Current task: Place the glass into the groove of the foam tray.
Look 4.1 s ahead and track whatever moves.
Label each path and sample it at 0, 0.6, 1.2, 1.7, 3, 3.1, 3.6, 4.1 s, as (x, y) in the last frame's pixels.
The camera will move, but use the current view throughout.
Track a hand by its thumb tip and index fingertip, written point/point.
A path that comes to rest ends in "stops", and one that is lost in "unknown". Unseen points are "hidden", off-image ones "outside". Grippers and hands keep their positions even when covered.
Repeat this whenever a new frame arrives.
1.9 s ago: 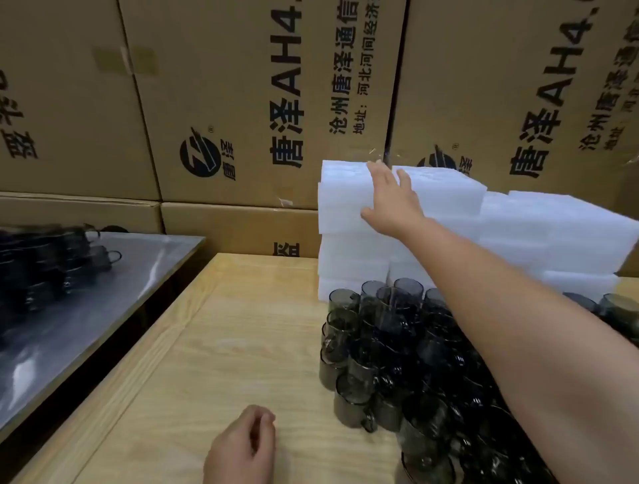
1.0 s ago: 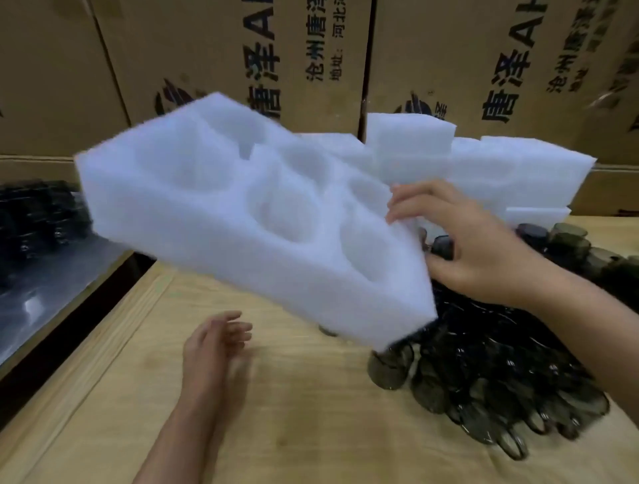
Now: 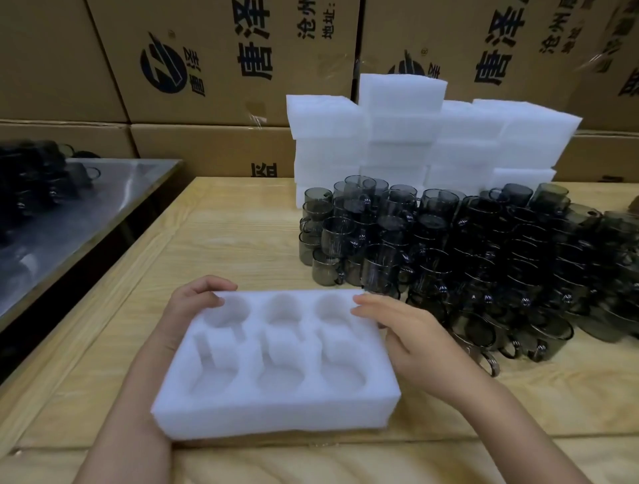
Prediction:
white foam tray: (278, 361) (290, 357) (292, 356) (294, 363) stops
smoky glass mug: (380, 267) (380, 267) (385, 263) (287, 273) (237, 314) (238, 314) stops
left hand: (221, 304)/(236, 291) (238, 300)/(242, 292) (240, 299)/(245, 290) (232, 282)/(241, 259) (226, 290)/(241, 294) (229, 295)/(245, 291) (233, 302)/(250, 274) (225, 290)/(249, 277)
right hand: (384, 323)/(349, 305) (382, 306)/(379, 298) (377, 276)/(384, 272) (278, 263)/(288, 268) (222, 325)/(216, 297) (222, 327)/(217, 298) (230, 324)/(222, 292) (389, 200)/(408, 191)

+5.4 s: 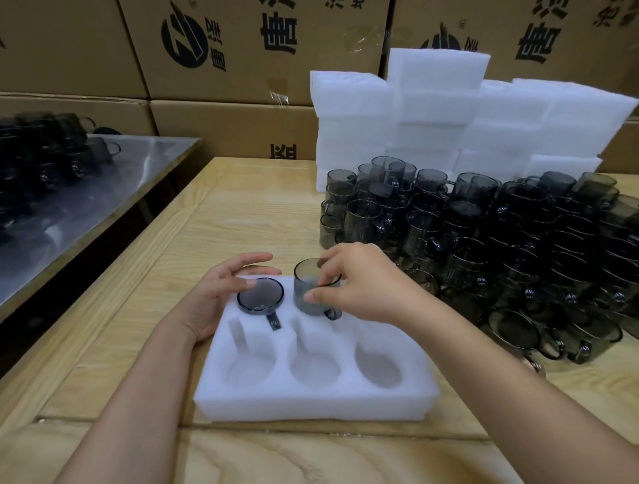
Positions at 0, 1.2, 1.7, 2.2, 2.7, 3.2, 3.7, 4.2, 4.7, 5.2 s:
smoky glass mug: (316, 287) (313, 302) (314, 297) stops
smoky glass mug: (387, 172) (387, 172) (387, 172) (381, 172) (357, 249) (373, 288) (370, 293) stops
left hand: (252, 287)/(271, 260) (305, 265)/(297, 272) (256, 288)/(268, 267) (253, 289)/(264, 274) (251, 288)/(263, 274) (250, 286)/(263, 275) (252, 289)/(264, 275) (251, 288)/(266, 276) (255, 285)/(264, 274) (252, 280)/(262, 271)
right hand: (301, 292)/(317, 298) (316, 260)/(320, 261) (327, 236)/(324, 231) (370, 180)/(381, 154) (351, 260)/(342, 216) (364, 304)/(360, 257) (362, 321)/(349, 271) (314, 298)/(310, 260) (359, 251)/(364, 229) (374, 226)/(368, 213)

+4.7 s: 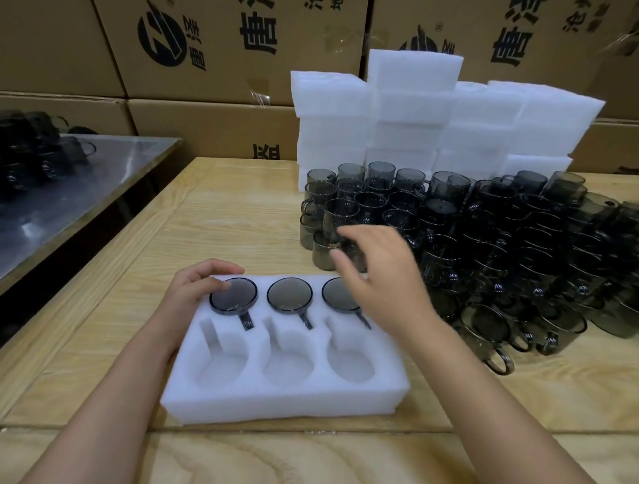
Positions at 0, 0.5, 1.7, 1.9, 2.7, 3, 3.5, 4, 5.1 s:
smoky glass mug: (340, 217) (335, 221) (222, 267) (247, 242) (208, 308) (206, 329) (204, 335) (214, 322) (214, 322)
left hand: (232, 285)/(241, 274) (228, 280)/(239, 271) (244, 299)/(223, 244) (227, 304)/(243, 247) (214, 274)/(229, 247) (218, 277)/(241, 256) (223, 299)/(243, 260) (217, 245)/(244, 232) (219, 243)/(232, 240)
right hand: (333, 248)/(339, 227) (352, 224)/(346, 211) (207, 260)/(234, 226) (241, 233)/(258, 206) (216, 320)/(205, 264) (200, 345)/(195, 285) (188, 374)/(196, 296) (228, 268)/(240, 235) (254, 248)/(258, 233)

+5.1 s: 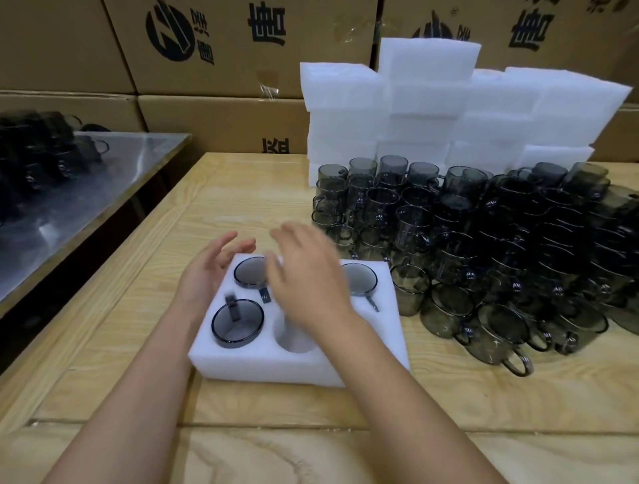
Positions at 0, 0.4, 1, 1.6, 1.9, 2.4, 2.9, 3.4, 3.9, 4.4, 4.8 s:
smoky glass mug: (454, 255) (447, 252) (435, 253) (282, 263) (279, 263) (312, 291) (300, 317) (298, 323) (298, 339) (296, 333) (291, 336)
left hand: (232, 242)/(244, 238) (241, 251)/(256, 241) (238, 256)/(256, 239) (259, 279)/(278, 237) (276, 295)/(273, 223) (258, 258)/(286, 241) (275, 286)/(293, 263) (291, 248)/(299, 234) (294, 289)/(280, 244) (259, 233)/(269, 236) (287, 235)/(288, 237)
right hand: (267, 248)/(271, 232) (416, 248)/(452, 240) (432, 240)/(423, 238) (295, 271)/(281, 253) (294, 276)/(292, 271) (309, 302)/(318, 264) (293, 335)/(283, 282) (303, 258)/(301, 239) (293, 272)/(293, 251) (279, 266)/(296, 244) (266, 274)/(284, 250)

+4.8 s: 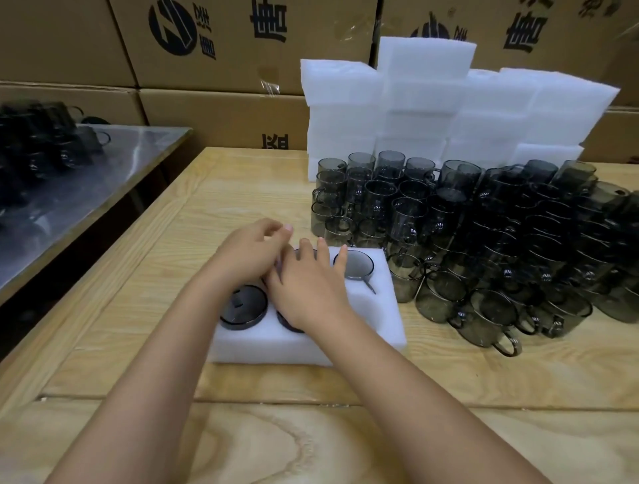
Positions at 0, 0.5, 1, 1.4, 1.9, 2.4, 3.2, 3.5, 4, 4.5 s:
smoky glass mug: (294, 315) (303, 302) stops
smoky glass mug: (407, 220) (407, 220) (402, 216) (354, 207) (313, 220) (358, 251) (359, 298) (359, 306) (359, 324) (355, 318)
left hand: (289, 223)/(289, 225) (245, 260)/(259, 235) (243, 259)/(259, 235) (225, 229)/(231, 211) (329, 257)/(308, 212) (359, 279)/(342, 234) (323, 250)/(334, 253) (365, 209)/(375, 207) (394, 273)/(405, 257) (377, 342)/(345, 269)
right hand: (268, 260)/(285, 238) (296, 235)/(297, 223) (393, 216)/(399, 210) (362, 216)/(356, 212) (348, 215)/(334, 200) (356, 242)/(361, 205) (333, 315)/(334, 284) (340, 247)/(326, 231) (333, 293)/(327, 242) (343, 257)/(330, 240)

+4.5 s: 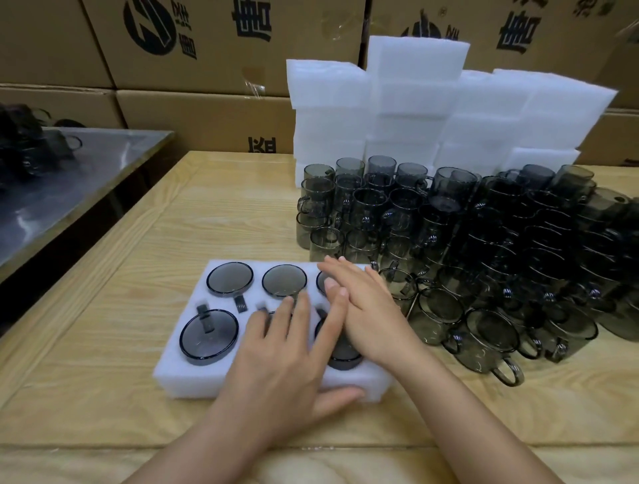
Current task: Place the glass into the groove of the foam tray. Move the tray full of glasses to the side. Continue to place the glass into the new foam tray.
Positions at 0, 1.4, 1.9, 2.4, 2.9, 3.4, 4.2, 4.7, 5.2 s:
white foam tray: (278, 329) (206, 181) (203, 166) (200, 152) stops
white foam tray: (327, 85) (327, 85) (327, 85) (327, 85) (271, 154) (176, 272) (217, 317) (276, 318) (288, 320)
smoky glass mug: (230, 279) (190, 153) (185, 144) (181, 137) stops
smoky glass mug: (284, 281) (216, 160) (211, 148) (207, 138) stops
smoky glass mug: (330, 282) (245, 161) (238, 148) (232, 138) stops
smoky glass mug: (209, 336) (171, 167) (171, 155) (171, 147) stops
smoky glass mug: (272, 327) (202, 172) (201, 158) (199, 147) stops
smoky glass mug: (340, 346) (231, 180) (229, 162) (227, 147) stops
left hand: (365, 374)/(329, 290) (220, 195)/(234, 176) unknown
right hand: (327, 275)/(314, 256) (277, 312)/(276, 309) unknown

